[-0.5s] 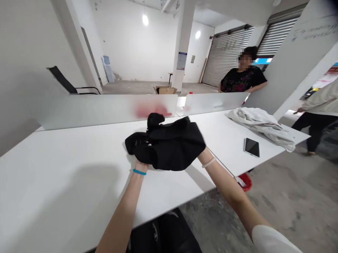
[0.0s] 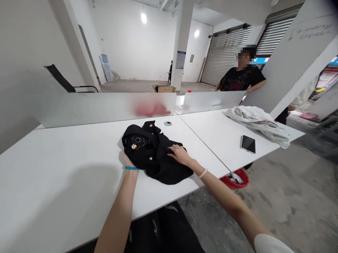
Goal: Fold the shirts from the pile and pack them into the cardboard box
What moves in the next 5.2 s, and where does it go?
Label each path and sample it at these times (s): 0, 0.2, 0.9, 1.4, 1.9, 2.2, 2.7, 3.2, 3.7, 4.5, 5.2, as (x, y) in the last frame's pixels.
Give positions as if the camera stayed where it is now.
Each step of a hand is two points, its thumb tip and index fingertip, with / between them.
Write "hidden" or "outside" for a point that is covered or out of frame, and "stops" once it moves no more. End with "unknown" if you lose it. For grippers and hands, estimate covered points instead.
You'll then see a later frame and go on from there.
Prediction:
black top with gold buttons: (157, 153) (156, 163) (161, 161) (152, 171) (143, 180) (148, 176) (166, 175) (168, 174) (160, 171) (162, 173) (160, 168)
right hand: (171, 145)/(170, 141) (193, 139)/(189, 138) (183, 156)/(180, 149) (168, 178)/(167, 171) (135, 151)/(125, 147) (147, 146)/(145, 137) (204, 131)/(200, 135) (197, 140)/(194, 134) (158, 149)/(157, 144) (172, 139)/(168, 138) (174, 135)/(172, 138)

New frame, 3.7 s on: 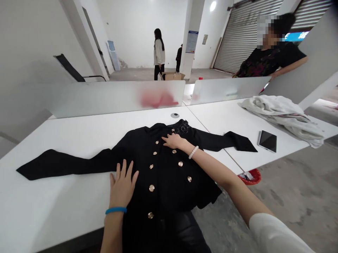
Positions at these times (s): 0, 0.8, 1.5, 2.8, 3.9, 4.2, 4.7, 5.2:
left hand: (137, 175)/(133, 164) (142, 138)/(147, 136) (148, 132)/(146, 135) (153, 191)/(154, 184) (124, 227)/(131, 202) (105, 229)/(120, 198) (129, 211)/(144, 190) (130, 211)/(149, 196)
right hand: (163, 144)/(162, 138) (179, 133)/(174, 132) (181, 129)/(178, 132) (148, 129)/(150, 131) (153, 133)/(153, 134) (153, 130)/(153, 131) (174, 168)/(167, 154) (192, 208)/(179, 191)

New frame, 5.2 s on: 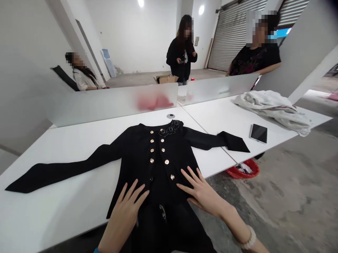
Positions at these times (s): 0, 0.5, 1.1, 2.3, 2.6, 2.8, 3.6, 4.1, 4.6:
black top with gold buttons: (157, 158) (157, 158) (157, 158) (157, 158) (144, 163) (139, 166) (140, 163) (138, 165) (142, 162)
left hand: (131, 206)/(148, 191) (135, 205)/(142, 184) (137, 208)/(141, 185) (166, 143)/(165, 137) (147, 147)/(146, 140) (140, 149)/(138, 143) (139, 149)/(138, 143) (139, 150)/(138, 143) (159, 133)/(158, 131)
right hand: (189, 199)/(176, 185) (184, 203)/(171, 188) (170, 211)/(163, 196) (230, 151)/(230, 147) (226, 146)/(225, 145) (233, 135)/(232, 137) (243, 131)/(246, 135) (223, 135)/(226, 130) (224, 157)/(223, 150)

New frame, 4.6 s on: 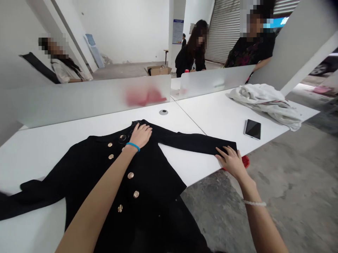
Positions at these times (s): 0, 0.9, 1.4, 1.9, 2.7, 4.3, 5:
black top with gold buttons: (124, 174) (124, 174) (124, 174) (124, 174) (124, 174) (124, 174) (129, 179)
left hand: (150, 132)/(150, 130) (160, 144)/(153, 135) (119, 141)/(123, 138) (117, 140)/(117, 139) (120, 137)/(117, 137) (119, 138)/(120, 134) (15, 193)/(12, 193)
right hand: (218, 156)/(218, 149) (203, 145)/(200, 138) (183, 181)/(177, 167) (160, 220)/(148, 222) (134, 235)/(124, 229) (198, 186)/(196, 194) (100, 160)/(98, 151)

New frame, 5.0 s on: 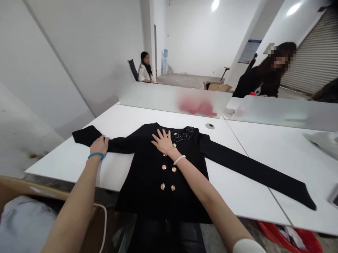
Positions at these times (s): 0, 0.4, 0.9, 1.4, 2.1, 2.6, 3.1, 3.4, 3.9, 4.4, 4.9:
black top with gold buttons: (169, 167) (181, 160) (183, 160) (185, 160) (186, 159) (189, 156) (185, 158) (183, 160) (182, 160) (182, 160) (179, 163)
left hand: (108, 138)/(105, 137) (117, 134)/(116, 133) unknown

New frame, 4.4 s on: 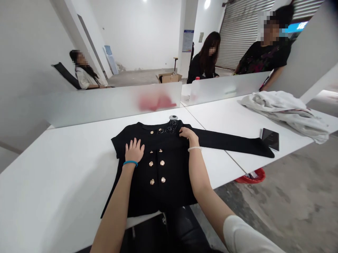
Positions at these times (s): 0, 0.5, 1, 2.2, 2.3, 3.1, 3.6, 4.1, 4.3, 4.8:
black top with gold buttons: (157, 163) (155, 168) (154, 165) (155, 172) stops
left hand: (144, 146)/(140, 140) (143, 154)/(134, 146) (165, 144)/(162, 138) (136, 136)/(134, 129) (132, 134)/(130, 126) (124, 150)/(118, 145) (118, 144)/(111, 137) (142, 144)/(139, 140) (142, 144)/(139, 139) (130, 147)/(126, 142)
right hand: (180, 136)/(179, 132) (210, 131)/(210, 128) (265, 154)/(276, 157) (132, 164)/(129, 160) (134, 166)/(128, 164) (174, 143)/(174, 135) (164, 146)/(163, 148) (168, 143)/(167, 136) (178, 140)/(179, 133) (182, 137)/(183, 130)

